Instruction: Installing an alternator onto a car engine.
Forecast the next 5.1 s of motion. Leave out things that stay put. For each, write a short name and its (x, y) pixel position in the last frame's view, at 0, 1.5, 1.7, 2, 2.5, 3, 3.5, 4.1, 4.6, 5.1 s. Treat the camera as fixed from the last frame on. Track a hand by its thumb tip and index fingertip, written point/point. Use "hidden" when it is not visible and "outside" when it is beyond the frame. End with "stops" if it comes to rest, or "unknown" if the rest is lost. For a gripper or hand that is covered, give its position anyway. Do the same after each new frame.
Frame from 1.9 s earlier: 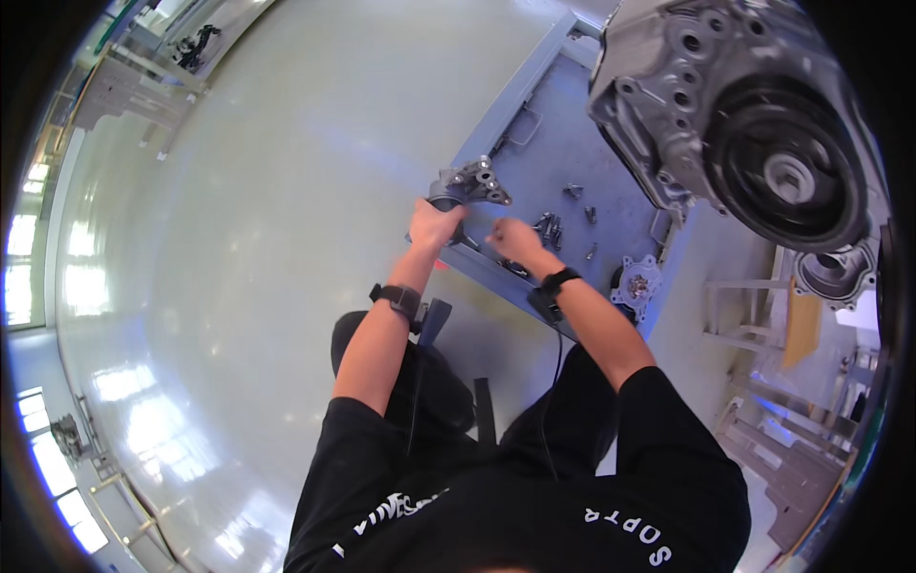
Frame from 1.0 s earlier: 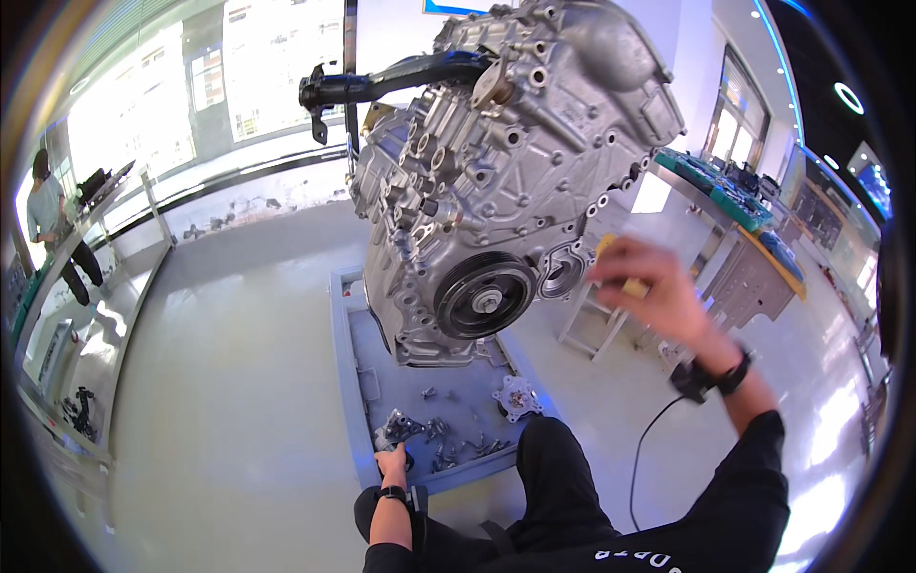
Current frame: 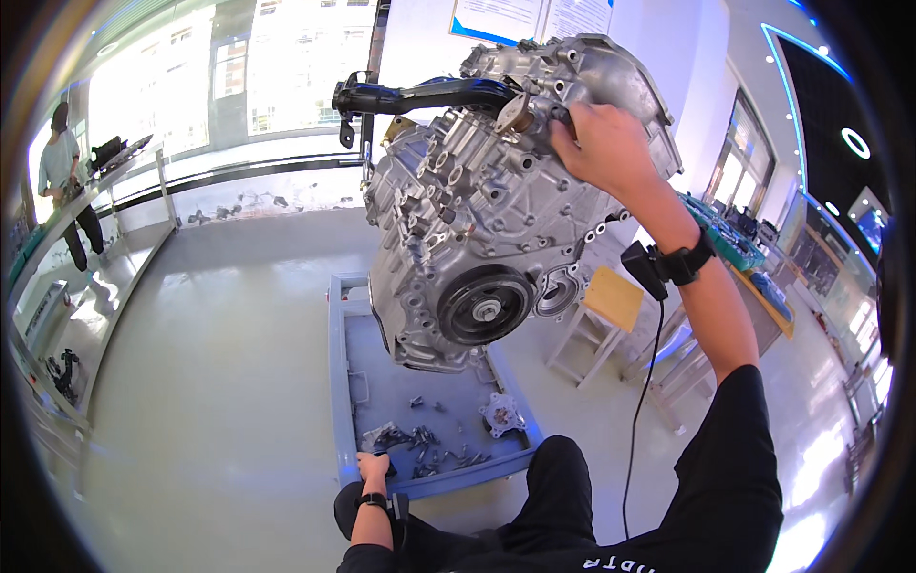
silver hex bolt: hidden hidden hidden (420, 448) (437, 406) (485, 197) (496, 221) stops
left hand: (385, 453)/(361, 451) (421, 453)/(419, 449) (424, 466)/(419, 462) (422, 450)/(414, 450) (437, 413)/(436, 403) (488, 203)/(490, 180) (481, 212)/(501, 198) (476, 218)/(490, 207) stops

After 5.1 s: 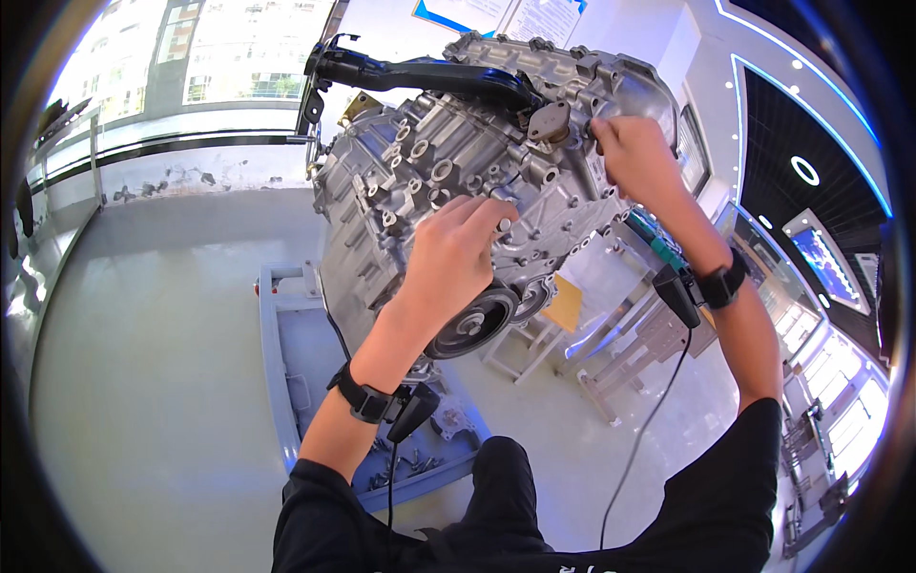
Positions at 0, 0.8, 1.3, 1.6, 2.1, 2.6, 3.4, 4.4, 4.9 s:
right hand: (593, 130)/(611, 136) (593, 123)/(614, 129) (597, 141)/(608, 147) (594, 139)/(605, 144) (592, 122)/(616, 134) (588, 125)/(611, 142) (591, 133)/(604, 156) (592, 109)/(604, 135) (584, 110)/(598, 140)

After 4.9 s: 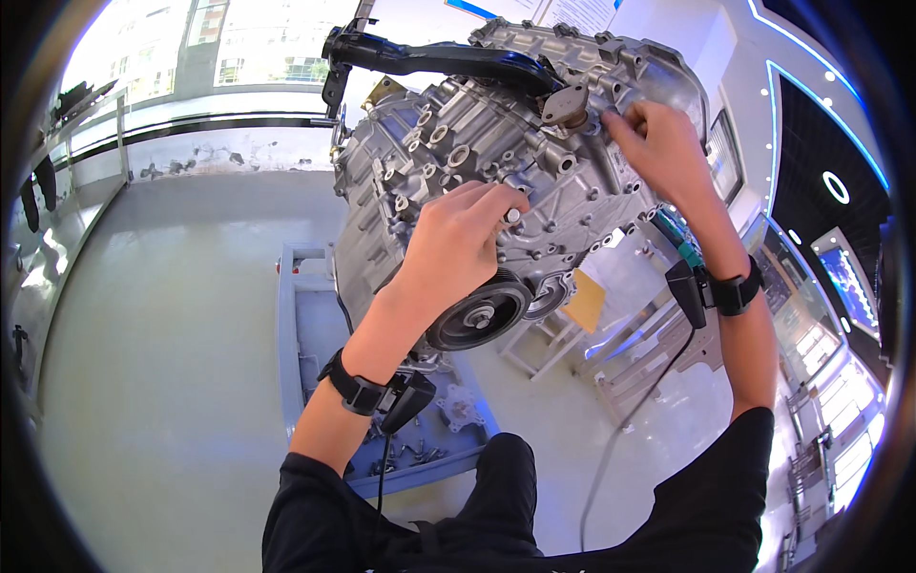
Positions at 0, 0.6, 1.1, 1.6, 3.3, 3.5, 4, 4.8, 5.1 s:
silver hex bolt: (512, 216) (513, 215) (515, 214) (517, 216) (636, 205) stops
left hand: (489, 211)/(518, 203) (492, 213)/(519, 204) (492, 211)/(519, 203) (494, 216)/(527, 178) (451, 201)/(440, 188) (445, 199)/(434, 188) stops
right hand: (610, 100)/(625, 134) (609, 105)/(630, 139) (612, 101)/(632, 120) (604, 123)/(624, 150) (640, 224)/(647, 223) (643, 231)/(648, 223) (643, 213)/(649, 236) (641, 208)/(642, 221) (646, 209)/(644, 225)

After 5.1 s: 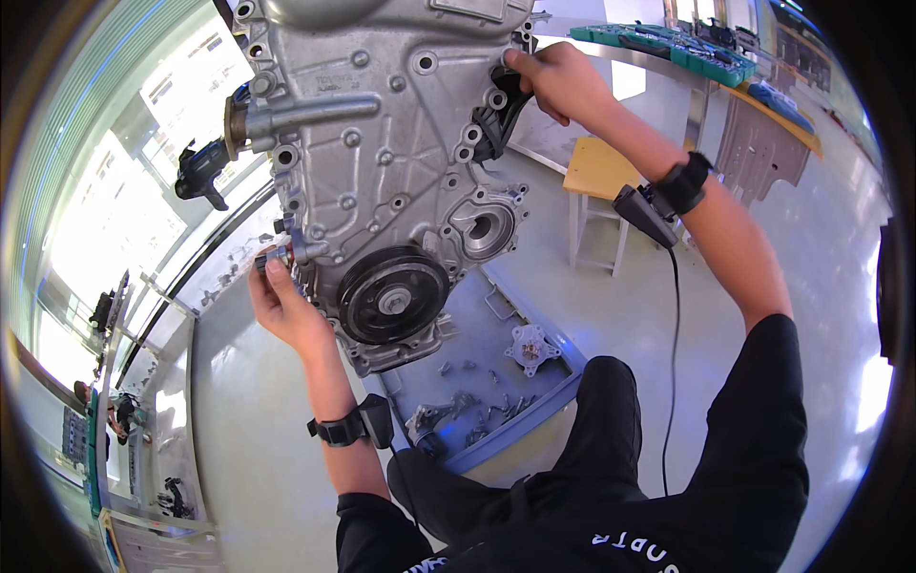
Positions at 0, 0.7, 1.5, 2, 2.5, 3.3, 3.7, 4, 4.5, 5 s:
left hand: (271, 257)/(278, 247) (273, 256)/(279, 242) (276, 251)/(278, 240) (359, 327)/(339, 311) (447, 381)/(441, 379) (419, 460)/(424, 478) (418, 460)/(424, 477) (418, 459)/(424, 477) (406, 504)/(410, 516) (303, 535)/(310, 547)
right hand: (510, 60)/(541, 75) (516, 57)/(544, 72) (517, 47)/(546, 60) (515, 55)/(547, 70) (513, 60)/(544, 56) (520, 57)/(549, 67) (514, 53)/(552, 84) (509, 48)/(544, 61) (507, 94)/(522, 108) (540, 100)/(533, 128)

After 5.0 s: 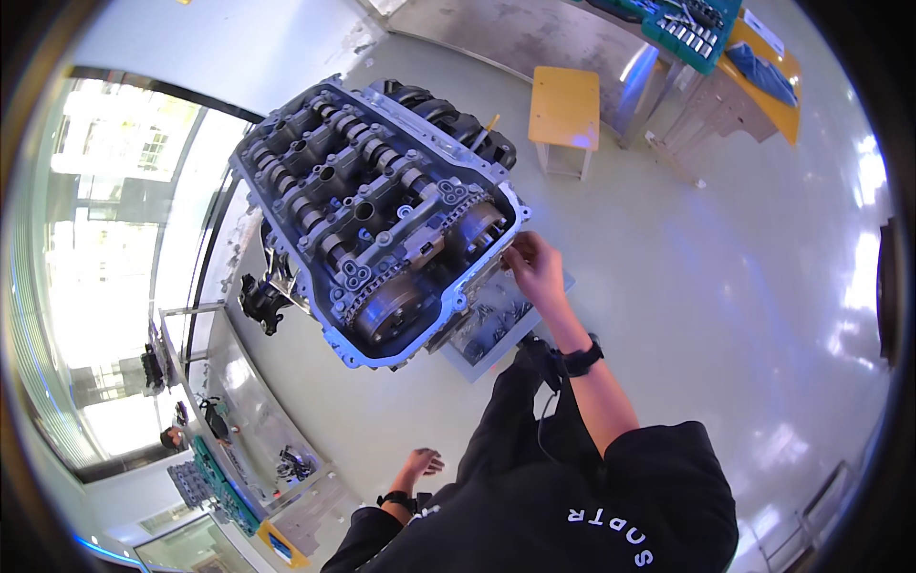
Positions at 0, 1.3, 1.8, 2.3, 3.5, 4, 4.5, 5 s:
left hand: (436, 447)/(440, 451) (431, 413)/(436, 417) (433, 410)/(439, 414) (434, 406)/(439, 410) (440, 406)/(444, 410) stops
right hand: (515, 234)/(511, 242) (512, 246)/(502, 262) (510, 240)/(502, 256) (508, 244)/(496, 263) (513, 241)/(503, 253) stops

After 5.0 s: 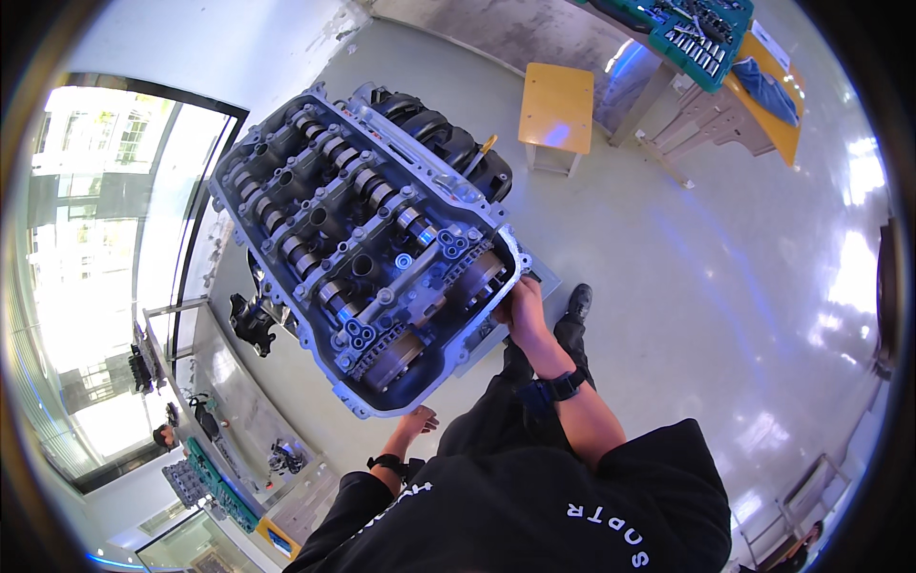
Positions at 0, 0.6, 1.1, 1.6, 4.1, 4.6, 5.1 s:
right hand: (509, 269)/(499, 283) (505, 278)/(502, 291) (508, 280)/(514, 289) (503, 290)/(501, 280) (506, 278)/(512, 288) (639, 274)/(633, 283) (717, 124)/(712, 123)

